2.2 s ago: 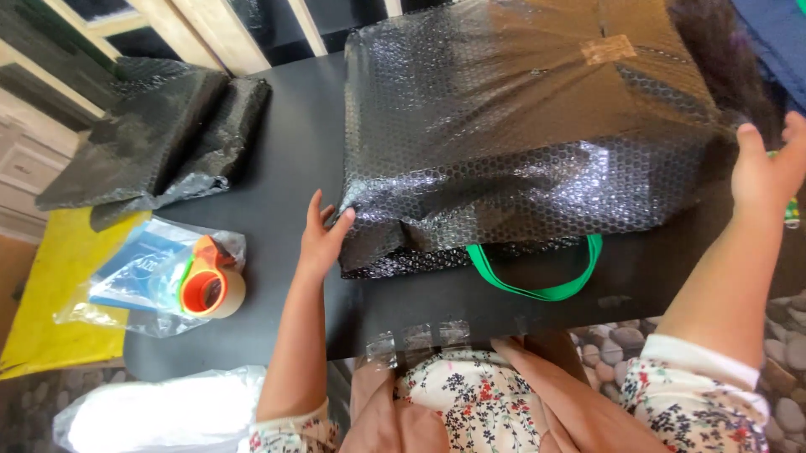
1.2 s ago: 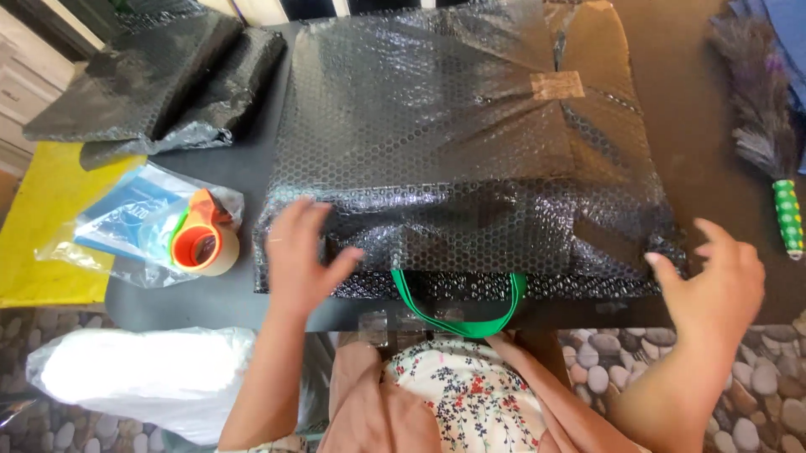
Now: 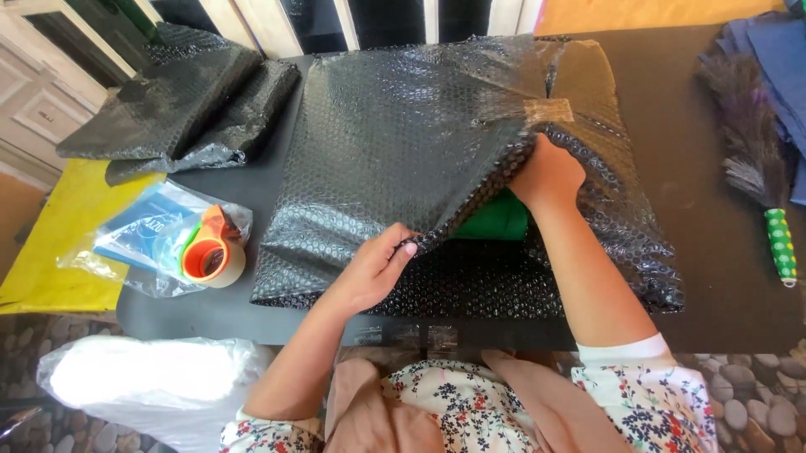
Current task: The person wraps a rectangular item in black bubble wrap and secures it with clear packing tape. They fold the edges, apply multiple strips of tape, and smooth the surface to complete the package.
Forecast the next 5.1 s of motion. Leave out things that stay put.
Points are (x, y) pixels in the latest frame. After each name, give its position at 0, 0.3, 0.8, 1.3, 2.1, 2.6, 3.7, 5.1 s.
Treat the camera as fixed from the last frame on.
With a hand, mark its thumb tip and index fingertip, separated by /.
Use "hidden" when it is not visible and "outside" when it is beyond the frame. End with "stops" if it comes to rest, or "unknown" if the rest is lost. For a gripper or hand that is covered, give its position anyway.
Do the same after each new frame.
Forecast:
black bubble wrap package: (453, 176) (457, 176) (458, 171) (453, 175) (452, 172) (455, 167) (458, 182) (455, 156)
left hand: (410, 250)/(407, 256) (425, 253)/(425, 255) (420, 249)/(438, 228) (442, 269)/(448, 224) (441, 270)/(472, 245) (437, 268)/(472, 246) (430, 251)/(437, 241) (436, 225)/(435, 225)
right hand: (515, 170)/(529, 164) (521, 169)/(529, 155) (517, 263)/(534, 233) (558, 253)/(563, 241) (538, 238)/(544, 210) (512, 262)/(521, 254) (466, 309)/(471, 259) (491, 263)/(485, 231)

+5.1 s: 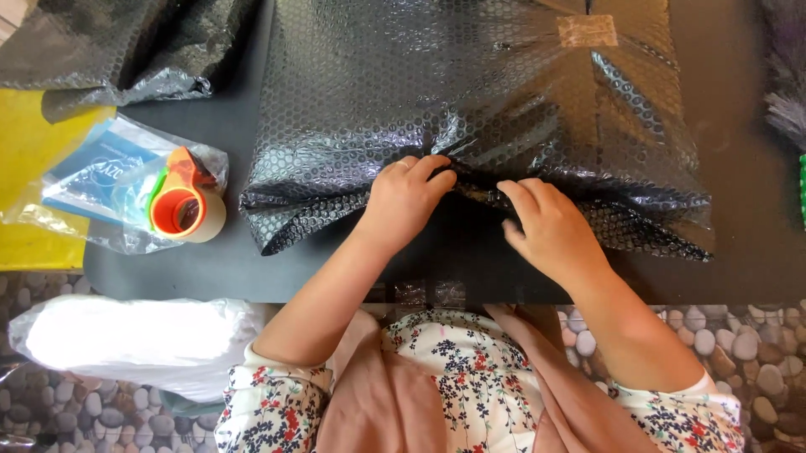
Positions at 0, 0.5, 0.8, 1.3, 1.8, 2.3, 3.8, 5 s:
black bubble wrap package: (472, 94) (463, 93) (463, 98) (456, 109) (432, 126) (452, 124) (476, 66) (497, 64)
strip of clear packing tape: (375, 293) (375, 293) (375, 293) (375, 293) (372, 296) (388, 322) (461, 149) (521, 140)
left hand: (447, 179)/(446, 179) (448, 156)/(448, 156) (449, 156)/(448, 153) (336, 247)/(331, 242) (364, 311)/(363, 312) (389, 325)/(379, 339) (472, 213)/(471, 169) (326, 232)/(326, 196)
right hand: (506, 222)/(503, 187) (507, 205)/(509, 199) (485, 193)/(479, 162) (476, 197)/(485, 146) (482, 197)/(486, 149) (485, 194)/(486, 152) (490, 206)/(474, 152) (524, 184)/(542, 116)

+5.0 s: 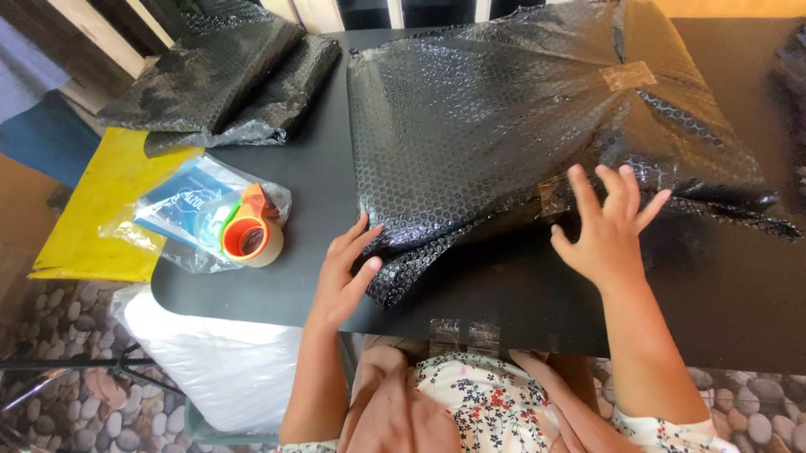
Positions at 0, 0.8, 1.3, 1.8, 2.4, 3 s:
black bubble wrap package: (535, 126) (528, 124) (520, 119) (526, 113) (518, 114) (497, 165)
left hand: (376, 257)/(378, 227) (365, 280)/(350, 281) (407, 287)/(401, 254) (393, 247)/(391, 235) (388, 230)/(371, 221) (378, 211)/(368, 211)
right hand: (557, 231)/(574, 171) (421, 284)/(420, 278) (426, 293)/(428, 290) (395, 241)/(399, 242) (394, 213)/(401, 211) (426, 277)/(421, 267)

